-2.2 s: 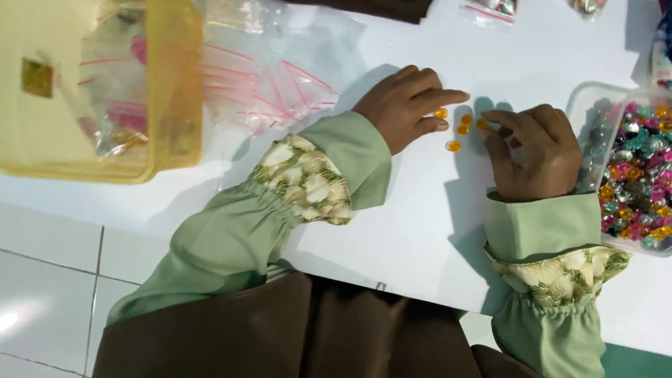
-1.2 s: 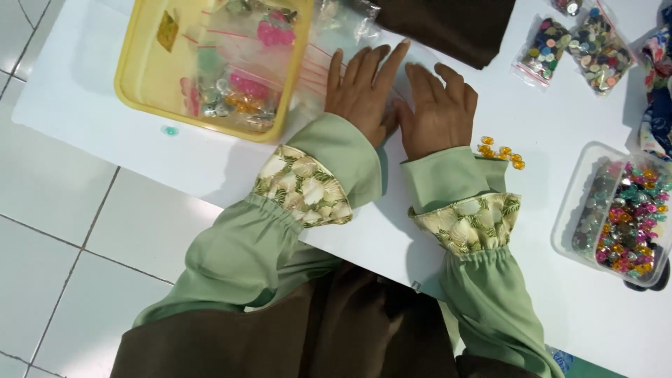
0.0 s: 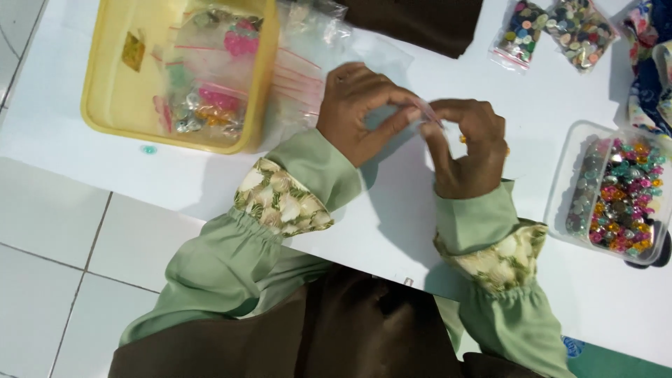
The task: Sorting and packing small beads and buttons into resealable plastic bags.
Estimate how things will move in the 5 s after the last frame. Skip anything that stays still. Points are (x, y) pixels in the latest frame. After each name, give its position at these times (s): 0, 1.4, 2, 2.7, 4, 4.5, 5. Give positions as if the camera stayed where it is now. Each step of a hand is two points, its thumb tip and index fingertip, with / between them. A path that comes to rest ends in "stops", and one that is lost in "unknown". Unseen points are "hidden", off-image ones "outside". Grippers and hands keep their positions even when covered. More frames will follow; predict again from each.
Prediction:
small clear zip bag with red seal: (424, 110) (477, 142) (476, 146) (460, 146) (453, 146) (470, 139) (463, 146)
left hand: (417, 107)/(424, 113) (475, 146)/(467, 141) (471, 146)/(467, 145) (469, 166)/(479, 126) (468, 155)/(478, 130) (483, 161)/(493, 123) (476, 168)/(490, 134)
right hand: (428, 120)/(430, 116) (487, 154)/(487, 143) (476, 157)/(483, 150) (463, 165)/(471, 148) (453, 176)/(464, 144) (499, 147)/(515, 119) (503, 144)/(501, 134)

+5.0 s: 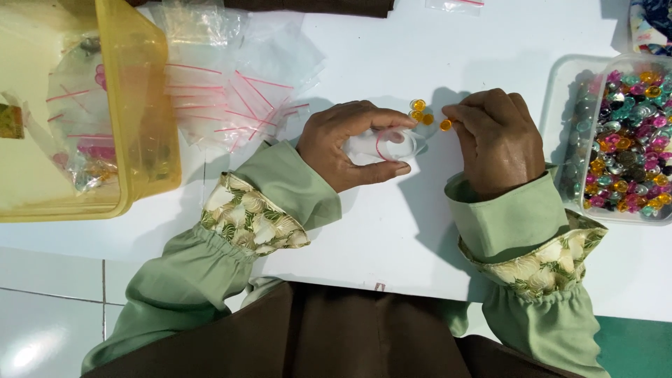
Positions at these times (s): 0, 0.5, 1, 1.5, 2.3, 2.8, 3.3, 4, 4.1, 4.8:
bunch of orange beads: (428, 116) (428, 116) (428, 116) (428, 116) (428, 116) (357, 149) (358, 151) (386, 153) (391, 153) (400, 137)
left hand: (406, 168)/(409, 125) (407, 169)/(410, 125) (409, 173)/(414, 130) (408, 167)/(411, 122) (409, 175)/(413, 131) (404, 159)/(407, 114) (407, 162)/(407, 116) (409, 178)/(410, 130) (409, 179)/(406, 132) (390, 161)/(421, 134)
right hand: (456, 117)/(449, 106) (465, 109)/(459, 103) (454, 129)/(443, 131) (446, 123)/(441, 116) (407, 155)/(409, 153) (415, 126)/(406, 108) (427, 125)/(424, 126) (404, 166)/(407, 160) (402, 169)/(405, 160) (393, 166)/(391, 122)

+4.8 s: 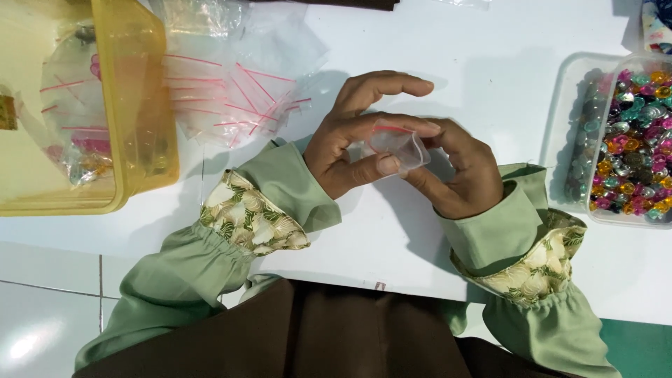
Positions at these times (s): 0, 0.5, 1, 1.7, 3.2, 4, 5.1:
small clear zip bag with red seal: (399, 149) (446, 93) (440, 104) (415, 130) (427, 110) (414, 109) (421, 86)
bunch of orange beads: (410, 137) (413, 127) (410, 135) hidden (401, 140) (411, 135) (416, 118)
left hand: (397, 160)/(429, 132) (404, 142)/(413, 102) (406, 145)/(407, 117) (402, 131)/(400, 121) (389, 117)/(383, 87) (397, 125)/(415, 113) (389, 137)/(401, 117)
right hand: (398, 164)/(397, 119) (444, 128)/(448, 122) (413, 142)/(426, 128) (424, 134)/(426, 132) (451, 123)/(447, 127) (434, 130)/(457, 89) (454, 119)/(426, 113)

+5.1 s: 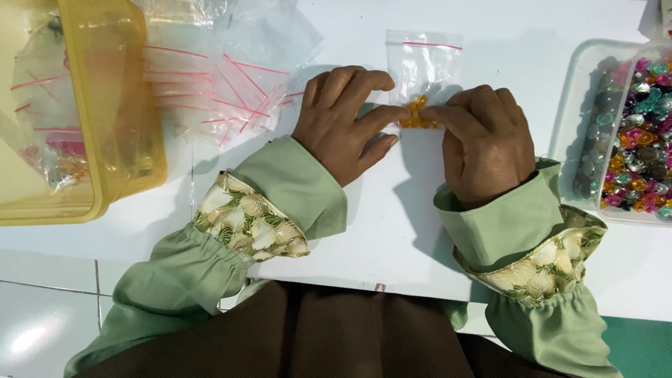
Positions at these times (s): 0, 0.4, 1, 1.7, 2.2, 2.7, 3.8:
small clear zip bag with red seal: (423, 80) (427, 102) (391, 148) (397, 149) (396, 149) (389, 147) (209, 278)
bunch of orange beads: (418, 114) (423, 137) (387, 170) (386, 172) (382, 171) (376, 169) (213, 301)
left hand: (389, 134)/(402, 114) (399, 144)/(407, 108) (386, 123)/(384, 108) (404, 126)/(396, 127) (401, 123)/(391, 132) (390, 120)/(395, 114) (188, 289)/(195, 284)
right hand: (459, 114)/(429, 108) (459, 119)/(439, 99) (419, 133)/(415, 120) (426, 132)/(435, 125) (427, 131)/(434, 125) (432, 125)/(431, 122) (220, 271)/(218, 249)

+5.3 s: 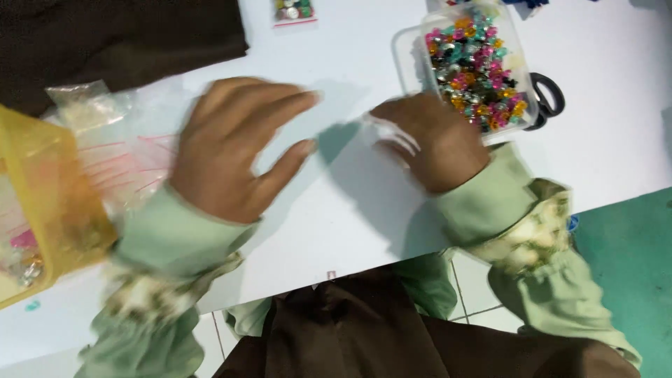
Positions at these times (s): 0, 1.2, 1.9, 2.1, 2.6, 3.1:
teal bead: hidden hidden (435, 77) (435, 77) (435, 77) (293, 100)
dark metallic button: hidden hidden hidden (456, 55) (381, 75) (316, 94)
left hand: (311, 140)/(310, 98) (480, 48)/(495, 42) (450, 62)/(462, 50) (443, 65)/(454, 54) (337, 90)/(351, 86) (319, 116)/(319, 75)
right hand: (380, 140)/(371, 115) (492, 65)/(487, 50) (457, 74)/(448, 63) (471, 59)/(463, 48) (394, 80)/(385, 73) (345, 95)/(329, 84)

